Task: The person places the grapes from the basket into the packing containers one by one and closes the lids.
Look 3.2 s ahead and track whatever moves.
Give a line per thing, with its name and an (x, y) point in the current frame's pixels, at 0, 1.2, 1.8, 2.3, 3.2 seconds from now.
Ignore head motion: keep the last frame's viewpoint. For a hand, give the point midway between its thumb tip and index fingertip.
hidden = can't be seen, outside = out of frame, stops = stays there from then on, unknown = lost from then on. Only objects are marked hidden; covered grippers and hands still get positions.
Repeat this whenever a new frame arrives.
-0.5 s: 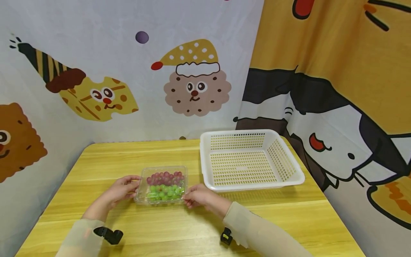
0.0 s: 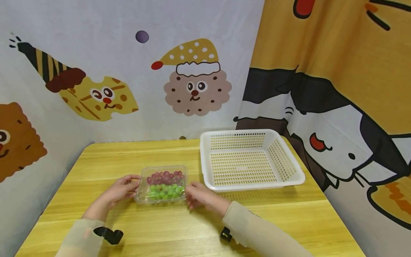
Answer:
left hand: (140, 180) (137, 199) (139, 202) (141, 200) (137, 201)
right hand: (187, 194) (186, 184) (186, 183) (186, 184) (184, 181)

